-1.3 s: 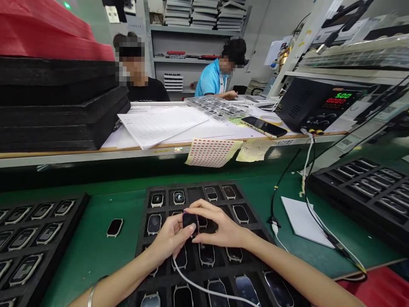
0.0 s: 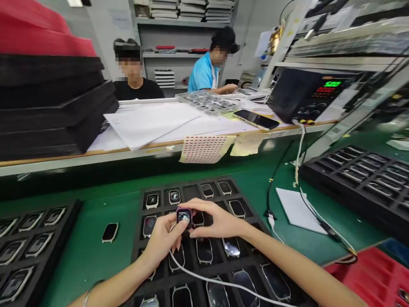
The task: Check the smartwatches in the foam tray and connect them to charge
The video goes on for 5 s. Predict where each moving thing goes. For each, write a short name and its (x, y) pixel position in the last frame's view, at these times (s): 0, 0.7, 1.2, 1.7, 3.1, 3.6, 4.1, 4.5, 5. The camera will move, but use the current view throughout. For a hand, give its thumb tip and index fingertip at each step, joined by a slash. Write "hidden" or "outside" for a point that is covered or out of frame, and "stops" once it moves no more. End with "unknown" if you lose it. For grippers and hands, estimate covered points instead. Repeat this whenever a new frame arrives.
purple smartwatch: (184, 218) (184, 218) (183, 217) (185, 221) hidden hidden hidden (192, 197) (192, 197)
silver smartwatch: (207, 190) (207, 190) (207, 190) (207, 190) (205, 200) (204, 200) (217, 191) (202, 205) (200, 215)
left hand: (189, 217)/(190, 224) (190, 220)/(192, 222) (190, 219)/(194, 216) (190, 227)/(194, 232) unknown
right hand: (190, 235)/(178, 207) (184, 228)/(178, 208) (186, 225)/(179, 206) (194, 225)/(181, 212) (208, 202)/(208, 196) (206, 198)/(200, 198) (214, 203)/(212, 189) (205, 216)/(197, 201) (198, 228)/(194, 207)

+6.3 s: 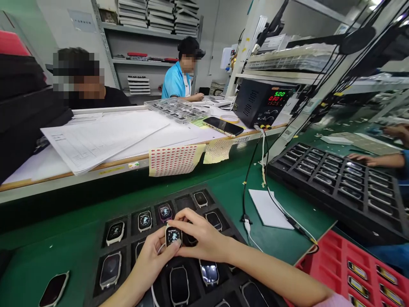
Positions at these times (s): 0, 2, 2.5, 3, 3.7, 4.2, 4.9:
silver smartwatch: (173, 237) hidden hidden hidden (187, 202) stops
silver smartwatch: (201, 199) (205, 202) (198, 217) (190, 237) (196, 243) (197, 247) (190, 234)
right hand: (174, 248)/(167, 221) (201, 214)/(201, 206) unknown

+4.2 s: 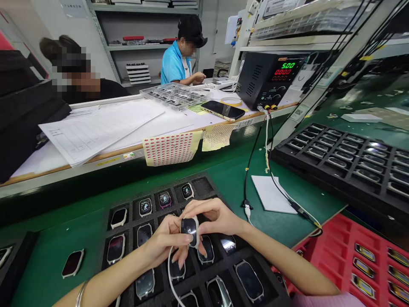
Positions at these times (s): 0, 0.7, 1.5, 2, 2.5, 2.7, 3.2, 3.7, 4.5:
silver smartwatch: (189, 231) (185, 219) (186, 221) (184, 220) (186, 216) (183, 216) (184, 220) (184, 219) (188, 217)
left hand: (193, 235)/(197, 243) (192, 222)/(194, 224) (191, 223)/(190, 228) (192, 220)/(188, 227) (186, 212)/(190, 221) (184, 211)/(187, 219) (186, 221)/(187, 220) (188, 222)/(188, 219) (195, 226)/(195, 220)
right hand: (199, 235)/(186, 220) (190, 213)/(180, 208) (189, 239)/(179, 209) (186, 234)/(178, 208) (186, 227)/(179, 206) (185, 219)/(176, 204) (187, 228)/(178, 209) (189, 226)/(178, 206) (191, 226)/(183, 208)

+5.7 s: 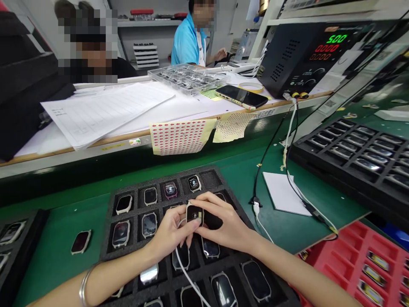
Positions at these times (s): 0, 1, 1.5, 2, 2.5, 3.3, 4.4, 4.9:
silver smartwatch: (194, 216) (196, 218) (200, 209) (199, 214) (198, 218) (206, 210) (200, 210) (194, 218)
left hand: (202, 218)/(201, 219) (204, 220)/(205, 219) (205, 227)/(206, 216) (202, 225)/(201, 234) (199, 231)/(201, 240) (194, 217)/(185, 200) (203, 230)/(201, 221) (203, 228)/(202, 222)
right hand: (197, 221)/(188, 203) (197, 234)/(189, 203) (200, 221)/(195, 200) (202, 227)/(194, 212) (198, 238)/(190, 208) (218, 211)/(201, 210) (202, 222)/(191, 199) (200, 227)/(185, 211)

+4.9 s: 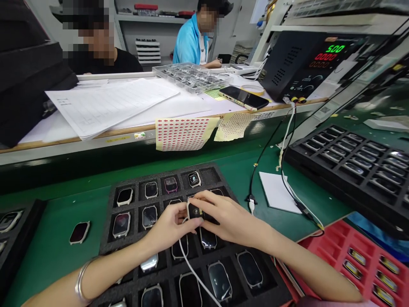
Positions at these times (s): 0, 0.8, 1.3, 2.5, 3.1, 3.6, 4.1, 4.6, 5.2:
silver smartwatch: (195, 211) (199, 231) (195, 218) (207, 177) stops
silver smartwatch: (217, 194) (217, 194) (217, 194) (220, 199) (195, 221) (200, 222) (192, 229) (194, 230) (196, 230)
left hand: (204, 219)/(203, 214) (206, 239)/(204, 241) (203, 225)/(196, 231) (209, 230)/(204, 218) (209, 249)/(205, 224) (208, 245)/(206, 228) (206, 234)/(203, 227) (203, 237)/(200, 230) (202, 232)/(203, 227)
right hand: (201, 218)/(187, 203) (211, 244)/(197, 219) (203, 228)/(188, 204) (221, 209)/(218, 199) (199, 233)/(192, 209) (202, 235)/(193, 216) (194, 234)/(188, 218) (194, 241)/(189, 220) (197, 242)/(192, 222)

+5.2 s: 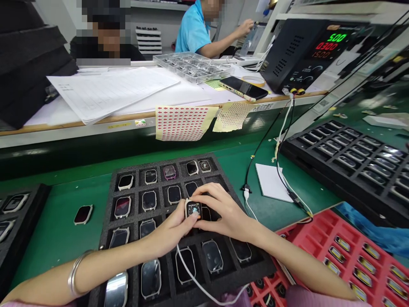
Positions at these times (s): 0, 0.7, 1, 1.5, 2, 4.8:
silver smartwatch: (193, 211) (205, 198) (209, 193) (214, 187) stops
silver smartwatch: (191, 188) (191, 188) (192, 194) (184, 214) (181, 213) hidden
left hand: (199, 212)/(200, 209) (188, 212)/(188, 222) (189, 229)/(187, 217) (191, 233)/(190, 218) (188, 216)/(184, 220) unknown
right hand: (194, 220)/(190, 202) (197, 198)/(194, 190) (194, 205)/(196, 191) (187, 226)/(179, 207) (183, 222)/(174, 206) unknown

